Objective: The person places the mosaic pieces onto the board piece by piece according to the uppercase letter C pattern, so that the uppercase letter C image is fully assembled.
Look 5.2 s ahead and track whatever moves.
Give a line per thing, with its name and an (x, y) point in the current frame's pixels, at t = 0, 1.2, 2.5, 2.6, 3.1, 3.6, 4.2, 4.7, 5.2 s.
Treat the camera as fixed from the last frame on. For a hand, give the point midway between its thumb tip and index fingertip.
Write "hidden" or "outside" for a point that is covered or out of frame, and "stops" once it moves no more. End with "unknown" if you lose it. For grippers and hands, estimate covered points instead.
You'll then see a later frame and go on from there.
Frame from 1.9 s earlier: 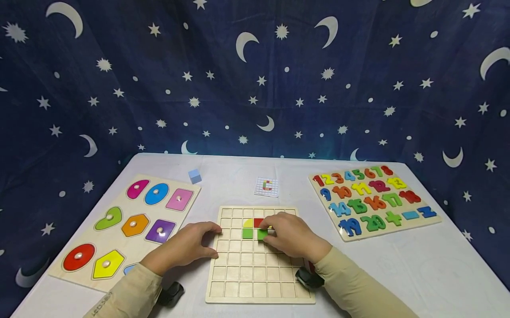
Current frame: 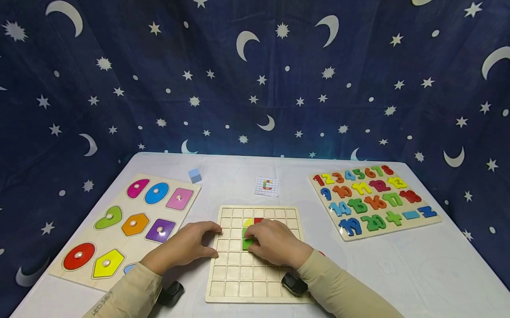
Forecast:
red quarter-circle tile: hidden hidden hidden hidden (317, 253) (318, 251) (319, 241) (317, 246) (316, 246)
right hand: (249, 245) (250, 240) (301, 239) (304, 241) (314, 249) (316, 249) (313, 244) (315, 247) (316, 248)

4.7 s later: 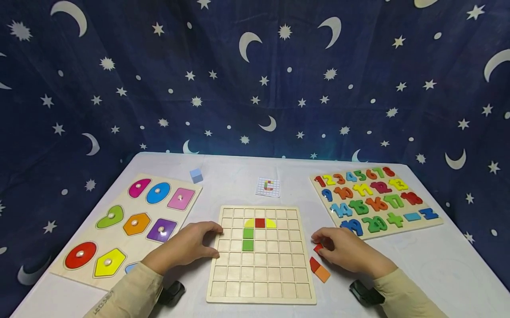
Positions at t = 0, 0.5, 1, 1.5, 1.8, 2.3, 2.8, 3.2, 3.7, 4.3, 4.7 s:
red quarter-circle tile: (318, 247) (318, 247) (316, 245) (313, 244) (312, 243) (307, 240) (292, 241) (275, 246) (260, 249) (251, 253) (250, 256)
right hand: (316, 248) (317, 249) (313, 245) (315, 245) (314, 244) (310, 242) (295, 244) (280, 248) (263, 250) (254, 255) (253, 260)

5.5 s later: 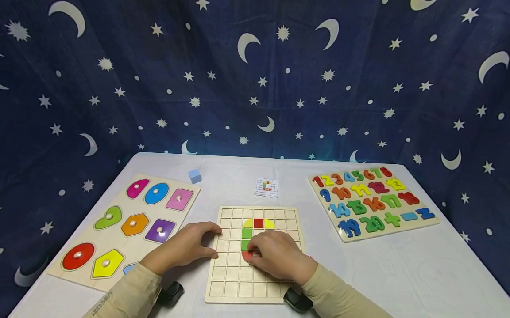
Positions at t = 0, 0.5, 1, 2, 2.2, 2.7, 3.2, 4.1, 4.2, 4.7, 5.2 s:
orange square tile: (321, 274) (321, 274) (321, 274) (321, 274) (321, 274) (321, 274) (321, 274) (325, 258) stops
right hand: (250, 256) (248, 260) (247, 255) (276, 240) (287, 239) (306, 250) (314, 263) (323, 257) stops

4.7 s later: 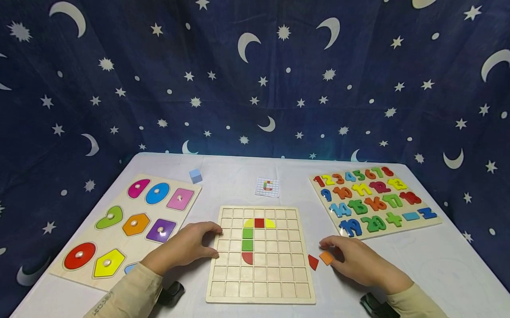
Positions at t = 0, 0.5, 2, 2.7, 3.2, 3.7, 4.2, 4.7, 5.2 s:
orange square tile: (327, 258) (324, 255) (280, 251) (265, 259) (262, 258) stops
right hand: (326, 257) (325, 255) (282, 252) (268, 260) (265, 259) (263, 259) (262, 259) (272, 254) (298, 254)

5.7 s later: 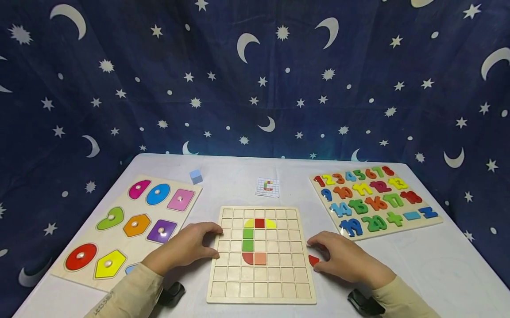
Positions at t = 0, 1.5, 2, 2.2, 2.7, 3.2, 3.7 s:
red quarter-circle tile: (313, 261) (317, 247) (306, 244) (298, 245) (283, 249) (276, 251) (273, 255)
right hand: (312, 258) (312, 249) (301, 245) (293, 246) (279, 251) (272, 254) (269, 258)

